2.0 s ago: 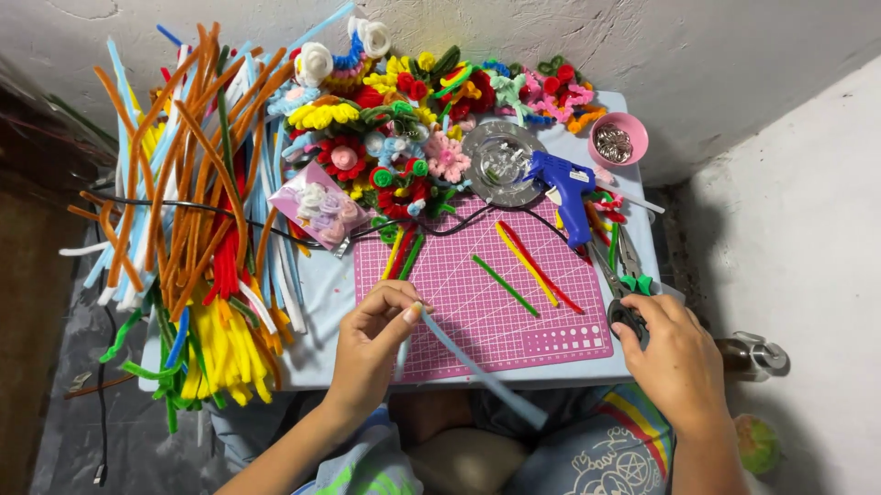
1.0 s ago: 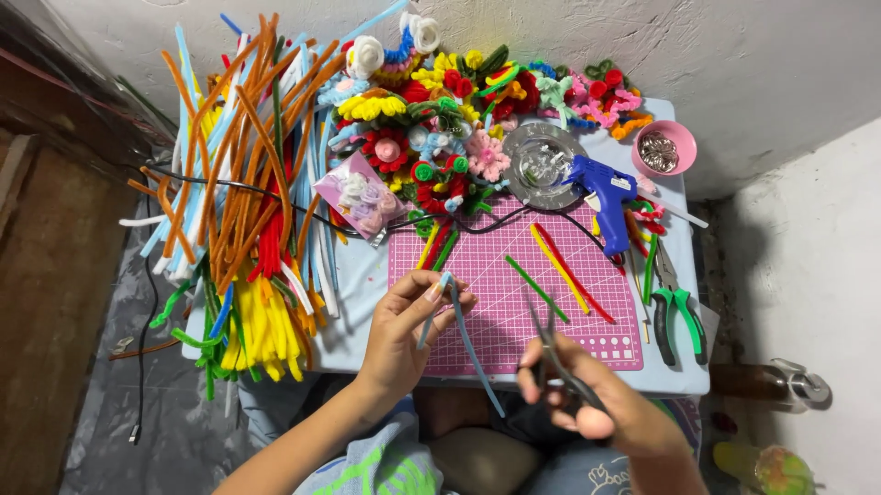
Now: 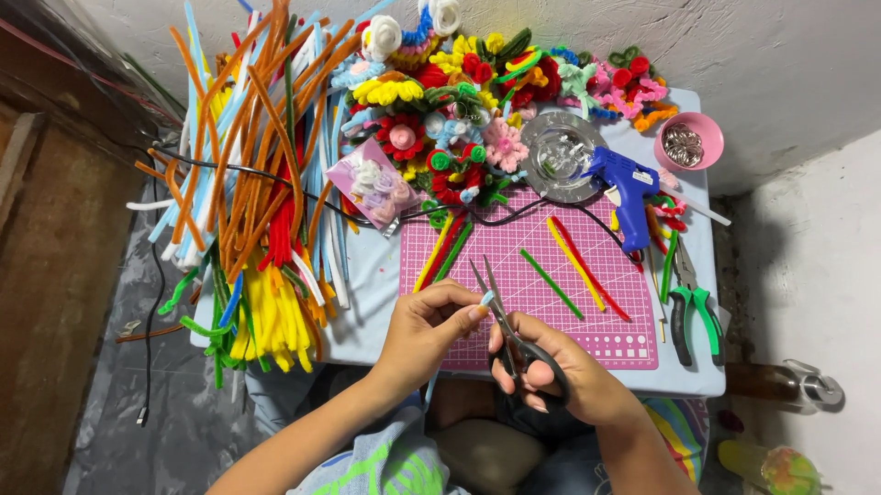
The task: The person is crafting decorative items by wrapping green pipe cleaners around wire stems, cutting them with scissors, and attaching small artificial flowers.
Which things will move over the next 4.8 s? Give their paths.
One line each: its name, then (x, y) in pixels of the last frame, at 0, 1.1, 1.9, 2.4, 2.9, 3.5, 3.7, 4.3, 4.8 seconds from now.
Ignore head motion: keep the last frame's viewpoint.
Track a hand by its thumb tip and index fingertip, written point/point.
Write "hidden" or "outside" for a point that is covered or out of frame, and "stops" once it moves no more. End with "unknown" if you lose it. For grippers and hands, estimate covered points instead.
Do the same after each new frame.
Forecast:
black-handled scissors: (511, 334) (513, 320) (519, 313) (523, 310) (617, 379) (523, 364) (523, 364) (517, 362) (724, 296)
longer light blue pipe cleaner: (452, 344) (483, 340) (490, 345) (505, 327) (561, 301) (562, 300) (561, 300) (542, 285) (542, 285)
left hand: (483, 310)/(486, 308) (459, 287)/(456, 281) (462, 290)/(462, 261) (491, 321)/(487, 320) (491, 320)/(498, 331) (497, 328)/(506, 341) (496, 329)/(506, 339) (487, 318)/(491, 335) (477, 298)/(480, 300)
right hand: (535, 370)/(494, 352) (476, 341)/(500, 319) (480, 334)/(503, 317) (517, 335)/(510, 293) (560, 404)/(585, 366) (506, 407)/(512, 384) (506, 407)/(509, 381) (501, 395)/(506, 383) (671, 337)/(726, 308)

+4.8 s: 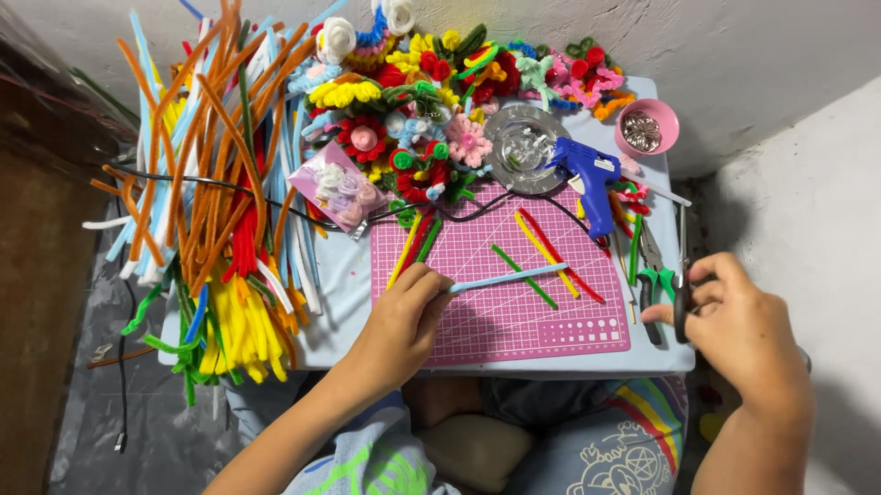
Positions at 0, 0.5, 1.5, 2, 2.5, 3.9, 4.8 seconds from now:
black-handled scissors: (683, 275) (644, 272) (656, 260) stops
longer light blue pipe cleaner: (508, 278) (530, 273) (503, 273) (496, 289) (689, 223) (650, 230) (650, 230)
short light blue pipe cleaner piece: hidden hidden (431, 267) (446, 277) (428, 239) stops
short light blue pipe cleaner piece: hidden hidden (447, 273) (467, 286) (529, 276) stops
red pipe cleaner piece: (416, 245) (416, 245) (416, 245) (416, 245) (416, 245) (416, 237) (397, 167)
yellow pipe cleaner piece: (405, 250) (405, 250) (405, 250) (405, 250) (405, 250) (410, 225) (412, 275)
left hand: (445, 295)/(449, 296) (473, 284)/(475, 290) (439, 266)/(458, 248) (457, 282)/(476, 264) (416, 275)/(402, 242) (398, 267)/(396, 264) (395, 225)/(405, 198)
right hand: (639, 318)/(689, 287) (652, 282)/(664, 281) (486, 297)/(480, 292) (473, 304)/(483, 312) (651, 244)/(658, 234) (425, 233)/(425, 229) (489, 177)/(482, 177)

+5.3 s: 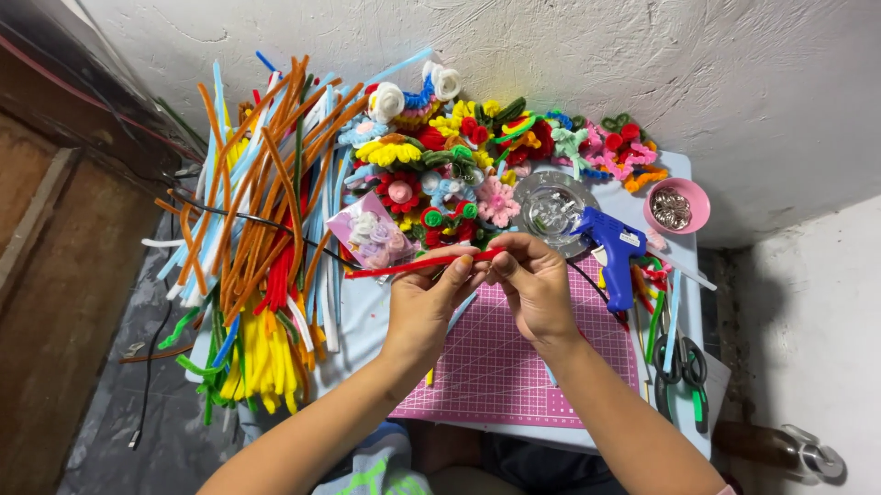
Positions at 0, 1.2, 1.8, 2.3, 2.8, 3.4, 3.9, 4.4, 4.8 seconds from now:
red pipe cleaner piece: (424, 264) (406, 281) (383, 255) (492, 197) (515, 199) (495, 213) (468, 199) (469, 190) (464, 186)
left hand: (469, 259)/(475, 247) (473, 260)/(475, 254) (462, 251)/(467, 256) (510, 215)/(510, 216) (523, 212)/(524, 217) (518, 228)/(518, 234) (511, 221)/(517, 233) (509, 221)/(514, 224) (503, 217)/(507, 223)
right hand: (497, 252)/(494, 242) (497, 250)/(494, 247) (496, 249)/(494, 240) (537, 214)/(531, 216) (540, 217)/(536, 223) (537, 220)/(532, 231) (533, 219)/(526, 220) (524, 225)/(523, 228) (533, 221)/(529, 211)

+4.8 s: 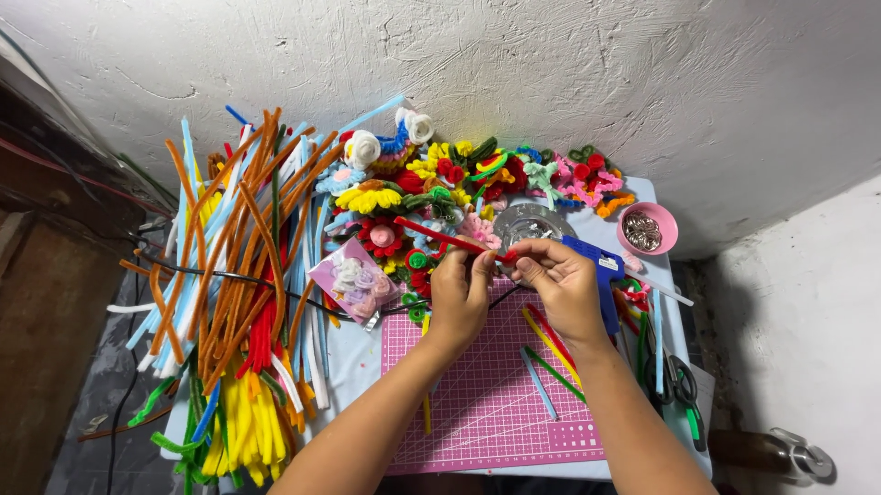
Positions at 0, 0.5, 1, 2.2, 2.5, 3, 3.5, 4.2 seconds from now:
red pipe cleaner piece: (453, 241) (466, 248) (459, 255) (454, 250) (455, 250) (457, 252) (459, 259) (463, 258)

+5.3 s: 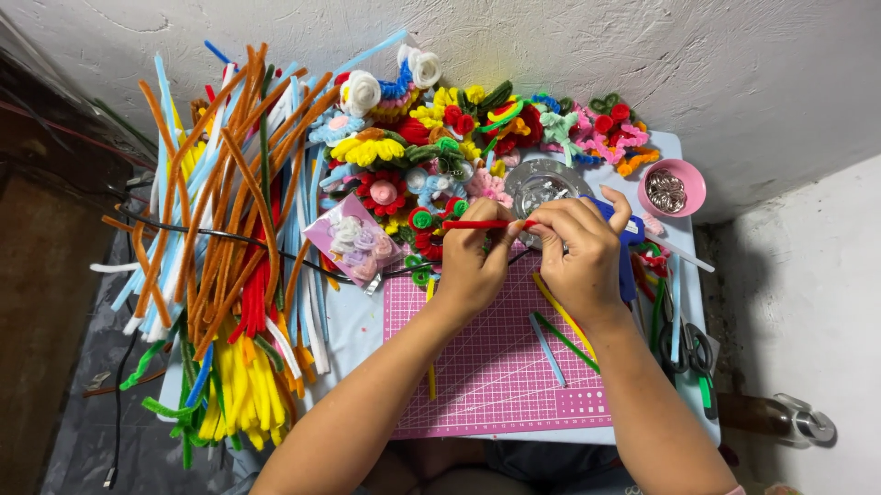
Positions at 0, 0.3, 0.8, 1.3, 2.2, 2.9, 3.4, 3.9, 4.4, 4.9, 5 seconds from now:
red pipe cleaner piece: (489, 224) (479, 217) (488, 220) (492, 218) (492, 218) (509, 204) (490, 201) (502, 207) (510, 202) (493, 204) (490, 202)
left hand: (517, 219)/(512, 233) (512, 213)/(514, 230) (519, 219)/(513, 231) (520, 217)/(518, 228) (514, 217)/(510, 231) (518, 218)/(519, 214) (509, 208)/(510, 207) (510, 214)/(515, 217) (521, 216)/(523, 198) (507, 215)/(507, 197) (504, 214)/(503, 197)
right hand: (527, 218)/(528, 226) (524, 216)/(522, 216) (527, 217)/(530, 225) (530, 212)/(531, 218) (526, 216)/(529, 222) (528, 217)/(534, 225) (521, 216)/(516, 211) (520, 215)/(528, 226) stops

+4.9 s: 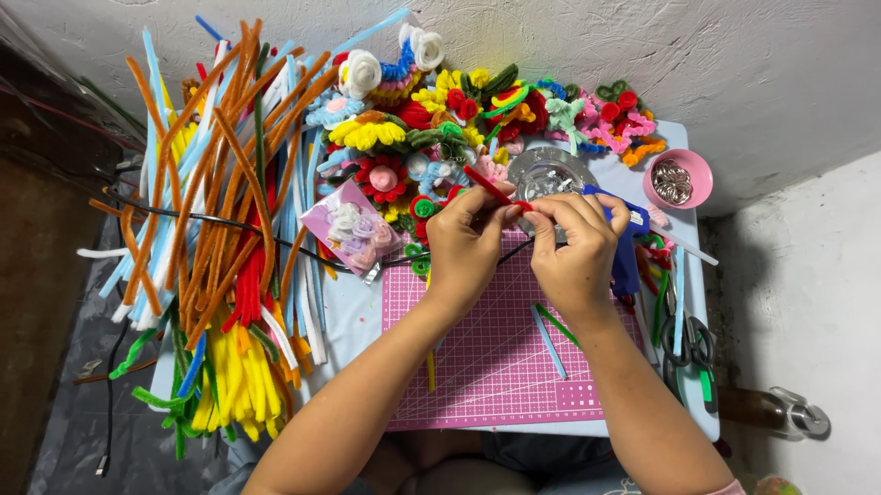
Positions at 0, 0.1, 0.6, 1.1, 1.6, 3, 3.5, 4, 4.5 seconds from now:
red pipe cleaner piece: (497, 193) (494, 191) (498, 196) (504, 195) (515, 203) (556, 188) (537, 210) stops
left hand: (512, 204)/(512, 186) (509, 204)/(508, 186) (525, 203)/(520, 189) (517, 198)/(518, 193) (519, 205)/(524, 199) (526, 207)/(536, 196) (525, 210)/(529, 187) (520, 203)/(518, 185) (520, 205)/(518, 193)
right hand: (523, 206)/(529, 211) (521, 207)/(529, 210) (535, 204)/(532, 204) (531, 197)/(530, 193) (528, 205)/(530, 213) (532, 206)/(545, 201) (540, 195)/(548, 198) (536, 203)/(535, 204) (536, 208)/(531, 210)

